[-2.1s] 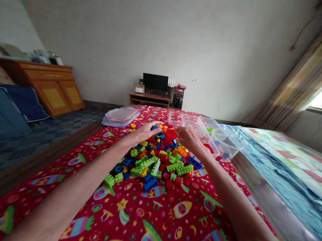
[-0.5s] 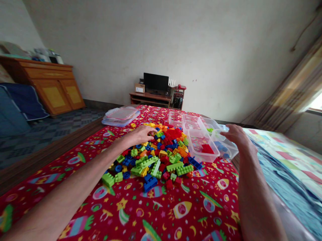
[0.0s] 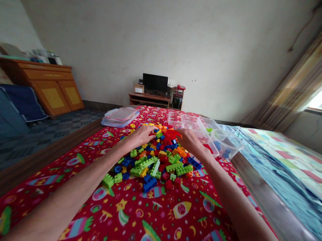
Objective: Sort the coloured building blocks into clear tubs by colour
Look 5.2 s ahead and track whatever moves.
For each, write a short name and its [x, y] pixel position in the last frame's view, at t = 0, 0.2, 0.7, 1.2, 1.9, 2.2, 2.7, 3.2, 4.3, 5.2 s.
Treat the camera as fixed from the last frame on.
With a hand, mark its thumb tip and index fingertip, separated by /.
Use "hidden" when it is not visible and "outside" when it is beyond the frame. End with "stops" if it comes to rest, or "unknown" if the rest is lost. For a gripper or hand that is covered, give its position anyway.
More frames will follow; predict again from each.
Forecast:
long red building block: hidden [168, 139] [170, 138] [169, 136] [194, 127] [203, 133] [196, 139] stops
left hand: [155, 136]/[159, 131] [161, 138]/[165, 134] [165, 142]/[170, 136] [169, 133]/[171, 132] [165, 130]/[168, 128] [188, 187]/[197, 176] [176, 163]/[180, 160] [159, 136]/[158, 136] [152, 133]/[157, 131] [153, 139]/[157, 137]
right hand: [180, 136]/[174, 137] [175, 141]/[168, 138] [176, 141]/[171, 137] [164, 142]/[162, 132] [191, 131]/[189, 127] [201, 136]/[199, 133] [193, 132]/[192, 130] [185, 135]/[183, 138] [169, 141]/[167, 144] [166, 148]/[162, 148]

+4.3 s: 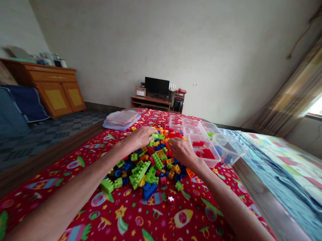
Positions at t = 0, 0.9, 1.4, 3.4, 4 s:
lime green building block: [155, 136] [153, 140] [154, 135] hidden [209, 133]
left hand: [154, 137]/[158, 134] [154, 143]/[158, 140] [156, 139]/[163, 130] [154, 144]/[163, 143] [157, 146]/[160, 144]
right hand: [170, 145]/[169, 148] [167, 152]/[163, 152] [167, 145]/[164, 139] unknown

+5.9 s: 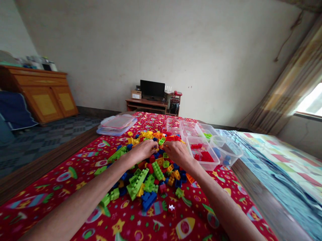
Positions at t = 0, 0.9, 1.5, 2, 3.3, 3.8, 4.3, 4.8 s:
small yellow building block: hidden [167, 142] [178, 139] [195, 126] [194, 134] [194, 134] [194, 134] hidden
orange building block: hidden hidden hidden hidden hidden hidden [150, 136] [164, 135]
left hand: [155, 151]/[156, 151] [165, 143]/[165, 142] [157, 159]/[157, 160] [156, 157]/[155, 159] [136, 145]/[142, 142] [137, 148]/[143, 144] [151, 139]/[153, 129] [159, 137]/[159, 130]
right hand: [166, 146]/[167, 151] [165, 145]/[164, 139] [176, 142]/[173, 137] [193, 129]/[193, 125] [169, 151]/[165, 149] [172, 154]/[163, 148] [173, 153]/[164, 141] [167, 141]/[161, 133]

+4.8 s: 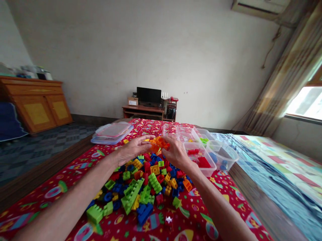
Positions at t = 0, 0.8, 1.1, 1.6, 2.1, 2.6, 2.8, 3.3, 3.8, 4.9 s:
orange building block: [160, 143] [160, 146] [170, 131] [170, 138] stops
flat orange building block: hidden hidden hidden hidden hidden hidden hidden hidden [137, 143] [151, 152]
left hand: [154, 146]/[155, 138] [153, 149]/[155, 145] [147, 144]/[149, 142] [141, 145]/[145, 143] [139, 154]/[143, 152] [141, 150]/[142, 151] [146, 150]/[148, 147] [145, 148]/[148, 145] [135, 147]/[141, 143] [154, 161]/[154, 139]
right hand: [163, 149]/[157, 141] [162, 153]/[160, 153] [171, 135]/[170, 136] [170, 129]/[169, 129] [166, 146]/[164, 149] [172, 152]/[167, 154] [173, 152]/[170, 155] [166, 155]/[161, 152] [171, 151]/[169, 154] [158, 156]/[153, 147]

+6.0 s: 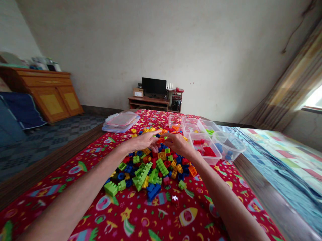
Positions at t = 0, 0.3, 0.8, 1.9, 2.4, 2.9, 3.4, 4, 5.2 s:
flat orange building block: [161, 140] [166, 140] [180, 120] hidden hidden hidden hidden hidden hidden
square yellow building block: [162, 156] [162, 156] [162, 156] [162, 156] [162, 156] [164, 153] [166, 146] [174, 135] [167, 137]
left hand: [159, 139]/[163, 131] [157, 135]/[161, 130] [153, 133]/[159, 131] [154, 148]/[162, 147] [154, 144]/[160, 142] [153, 148]/[159, 148] [153, 151]/[156, 151] [161, 154]/[164, 155] [169, 139]/[165, 138]
right hand: [164, 143]/[160, 140] [169, 138]/[171, 141] [178, 117]/[181, 118] [181, 140]/[177, 141] [166, 155]/[159, 151] [166, 149]/[163, 150] [170, 144]/[167, 146] [177, 137]/[176, 140] [169, 137]/[168, 139]

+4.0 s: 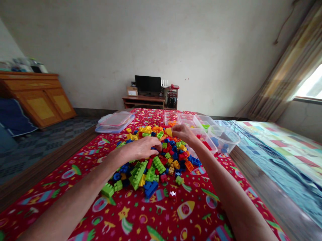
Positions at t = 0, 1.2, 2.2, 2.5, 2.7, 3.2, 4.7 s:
square yellow building block: [169, 132] [162, 134] [183, 123] [191, 119] [191, 118] hidden [182, 126]
left hand: [157, 152]/[160, 153] [164, 136]/[160, 136] [179, 175]/[181, 173] [169, 159]/[170, 154] [166, 155]/[167, 151] [160, 147]/[159, 147] [150, 142]/[152, 142]
right hand: [172, 134]/[172, 137] [163, 135]/[163, 136] [185, 122]/[184, 125] [194, 119]/[191, 120] [194, 120]/[192, 121] [180, 122]/[177, 122] [161, 140]/[163, 138]

